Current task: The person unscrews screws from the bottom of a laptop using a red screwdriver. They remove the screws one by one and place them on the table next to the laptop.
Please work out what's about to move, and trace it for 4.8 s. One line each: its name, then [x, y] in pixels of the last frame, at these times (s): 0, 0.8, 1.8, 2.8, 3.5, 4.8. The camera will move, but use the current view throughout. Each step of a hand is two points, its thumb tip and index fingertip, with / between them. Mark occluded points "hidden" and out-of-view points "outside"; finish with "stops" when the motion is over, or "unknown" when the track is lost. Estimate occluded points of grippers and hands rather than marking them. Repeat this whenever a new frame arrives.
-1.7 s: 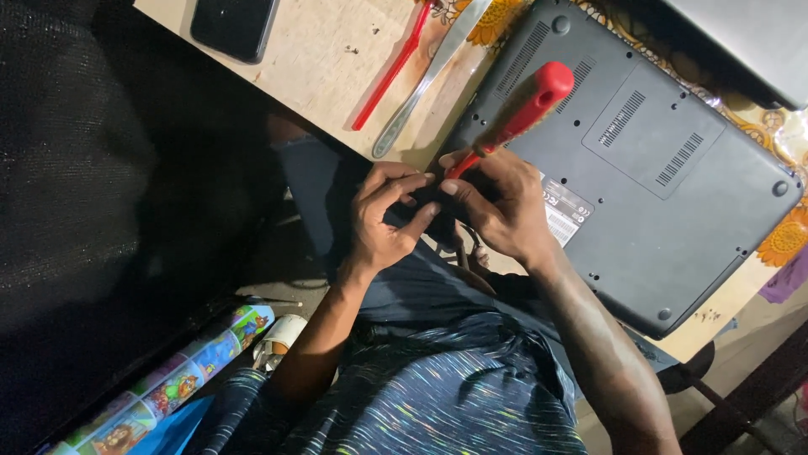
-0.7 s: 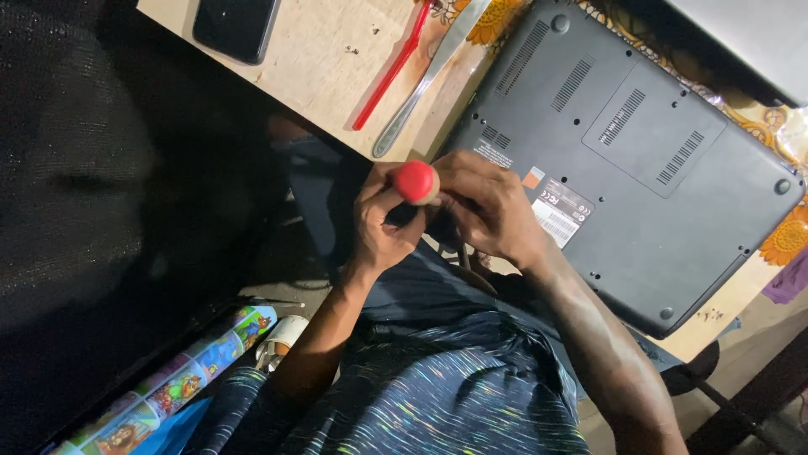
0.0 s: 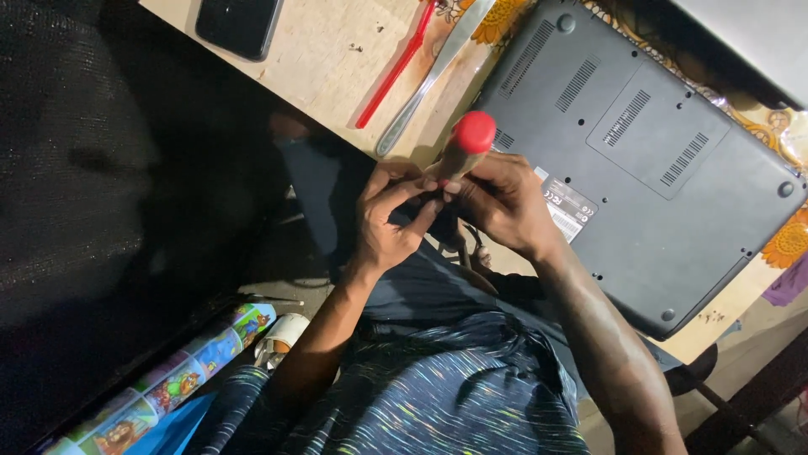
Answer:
red screwdriver with tan grip: [460, 152] [467, 151] [426, 215] [470, 168] [518, 142] [532, 135]
right hand: [437, 183]/[435, 195] [442, 179]/[440, 187] [432, 196]/[426, 198] [446, 193]/[441, 192] [456, 173]/[450, 166] [460, 181]/[463, 168]

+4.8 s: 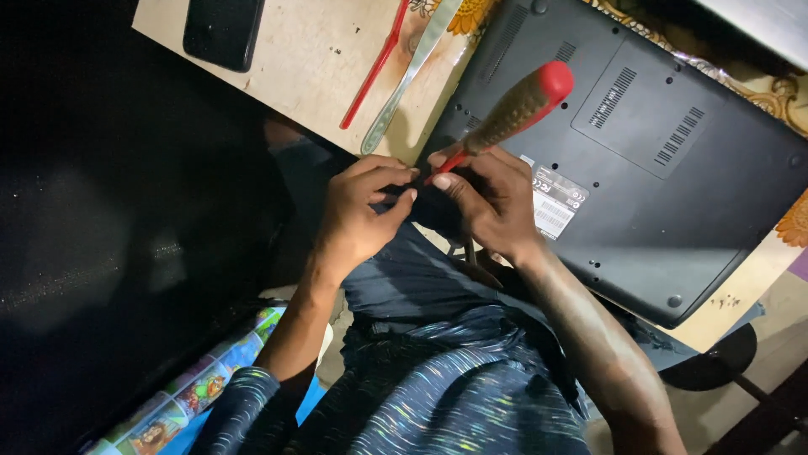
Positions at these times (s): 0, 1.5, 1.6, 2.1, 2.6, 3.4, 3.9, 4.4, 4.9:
red screwdriver with tan grip: [502, 123] [412, 196] [397, 200] [428, 178] [419, 167] [481, 118] [510, 98] [556, 79] [603, 120]
left hand: [416, 191]/[419, 176] [416, 189]/[413, 181] [419, 189]/[410, 175] [415, 185]/[411, 187] [413, 190]/[413, 188] [421, 191]/[415, 174] [415, 182]/[419, 172] [368, 160]/[367, 152] [394, 122]/[386, 101]
right hand: [434, 174]/[437, 161] [409, 191]/[400, 181] [404, 190]/[395, 191] [408, 189]/[412, 197] [404, 180]/[407, 194] [417, 175]/[418, 159] [439, 158]/[440, 141] [524, 158]/[530, 135] [605, 183]/[613, 148]

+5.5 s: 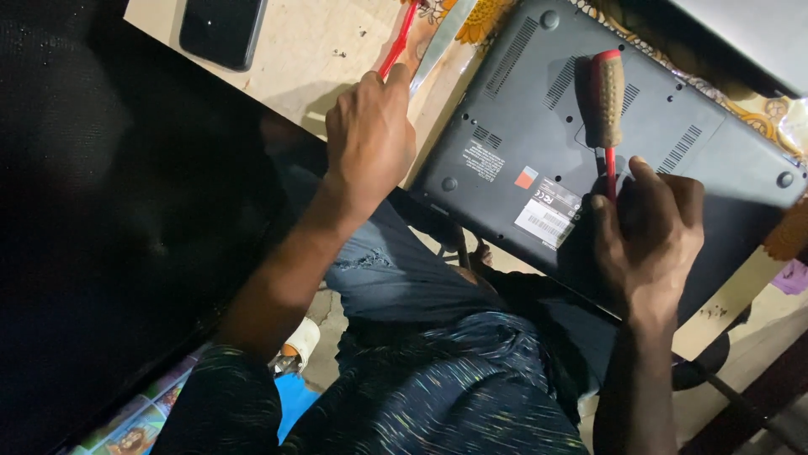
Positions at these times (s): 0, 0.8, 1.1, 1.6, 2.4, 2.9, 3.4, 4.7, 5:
red screwdriver with tan grip: [609, 134] [608, 132] [608, 132] [608, 132] [608, 132] [608, 132] [608, 132] [547, 175] [484, 167]
silver butter knife: [425, 66] [426, 65] [439, 258] [390, 285] [381, 277] [378, 271] [394, 270] [401, 72] [396, 89]
left hand: [396, 114]/[398, 68] [403, 124]/[407, 106] [421, 308]/[405, 291] [383, 326]/[383, 298] [374, 307]/[374, 283] [367, 284]/[370, 266] [386, 316]/[378, 293] [399, 156]/[394, 131] [430, 201]/[424, 172]
right hand: [600, 199]/[637, 162] [668, 263]/[701, 258] [449, 259]/[439, 220] [407, 229]/[390, 220] [403, 216]/[387, 206] [403, 206]/[384, 198] [405, 222]/[392, 222] [536, 183]/[634, 127] [472, 179]/[528, 121]

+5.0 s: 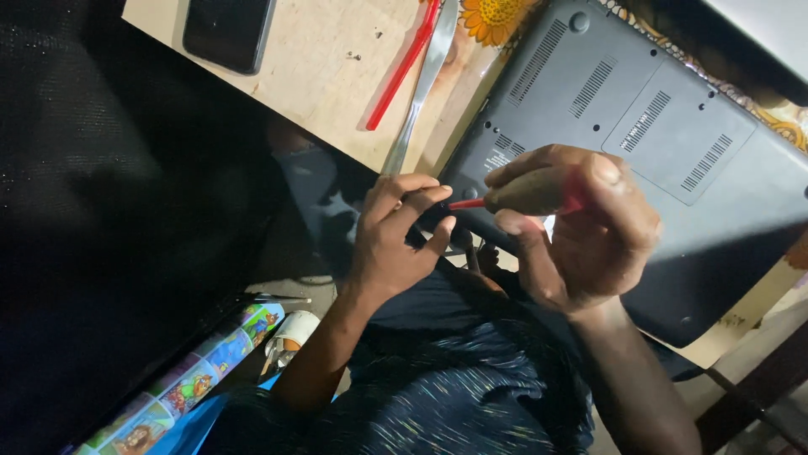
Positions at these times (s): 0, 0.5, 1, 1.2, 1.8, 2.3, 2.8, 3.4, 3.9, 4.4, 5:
red screwdriver with tan grip: [520, 193] [503, 187] [465, 201] [452, 203] [443, 211] [436, 206] [451, 190] [479, 163] [450, 203] [474, 221] [546, 202]
left hand: [454, 220]/[447, 189] [450, 214]/[448, 191] [444, 215]/[454, 185] [442, 209]/[450, 190] [438, 214]/[438, 188] [442, 213]/[441, 183] [448, 213]/[440, 180] [449, 209]/[444, 191] [441, 204]/[444, 195] [439, 209]/[440, 199] [438, 223]/[426, 201]
right hand: [515, 215]/[600, 174] [497, 212]/[565, 166] [464, 234]/[466, 165] [454, 240]/[435, 169] [448, 217]/[420, 189] [448, 215]/[432, 201] [450, 221]/[426, 199] [439, 214]/[465, 184] [451, 222]/[442, 225] [460, 234]/[453, 234] [455, 210]/[460, 201]

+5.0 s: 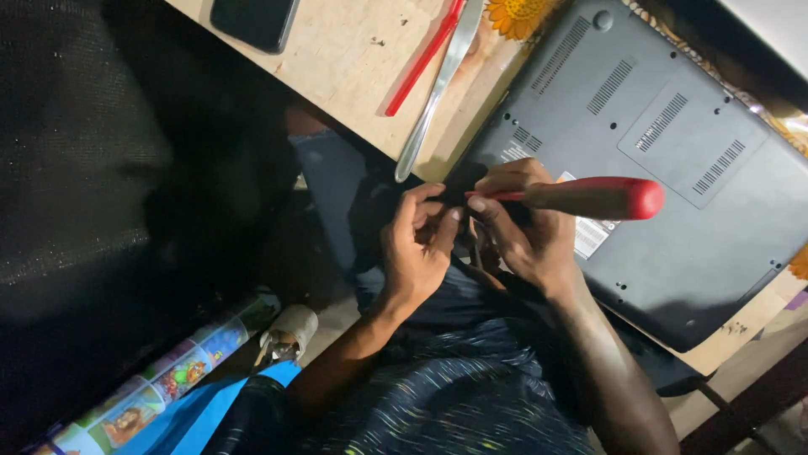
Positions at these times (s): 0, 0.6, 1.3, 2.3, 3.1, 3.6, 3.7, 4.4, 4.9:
red screwdriver with tan grip: [562, 196] [576, 195] [571, 192] [634, 178] [631, 181] [626, 183] [626, 183] [625, 185] [568, 188]
left hand: [454, 213]/[443, 190] [455, 206]/[448, 185] [454, 206]/[447, 187] [420, 197]/[416, 180] [404, 200]/[416, 178] [401, 196]/[412, 173] [402, 196]/[414, 173] [399, 195]/[411, 181] [452, 208]/[443, 189]
right hand: [473, 198]/[479, 189] [481, 195]/[487, 189] [477, 194]/[482, 189] [523, 183]/[522, 180] [521, 186]/[529, 178] [522, 186]/[528, 180] [520, 187]/[527, 181] [520, 189]/[529, 181] [485, 194]/[489, 187]

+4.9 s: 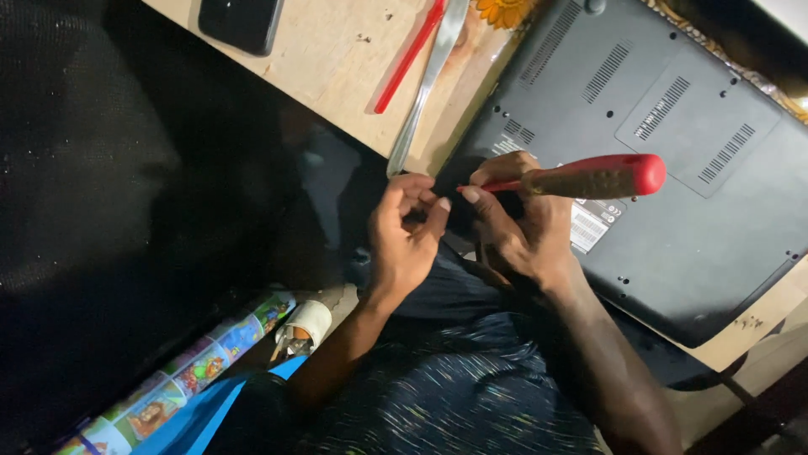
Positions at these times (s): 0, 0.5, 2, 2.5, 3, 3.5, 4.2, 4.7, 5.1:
red screwdriver with tan grip: [555, 181] [445, 178] [482, 211] [529, 199] [514, 190] [514, 199] [601, 118] [723, 149] [663, 186]
left hand: [443, 203]/[433, 185] [442, 193]/[448, 187] [445, 193]/[439, 172] [457, 206]/[437, 178] [455, 205]/[438, 179] [456, 207]/[438, 179] [457, 197]/[438, 176] [468, 194]/[460, 172] [495, 178]/[488, 142]
right hand: [470, 189]/[475, 181] [464, 211]/[452, 194] [454, 213]/[439, 204] [476, 206]/[467, 199] [467, 204]/[459, 192] [468, 206]/[456, 198] [527, 155]/[531, 152] [640, 155]/[649, 143] [596, 175]/[612, 166]

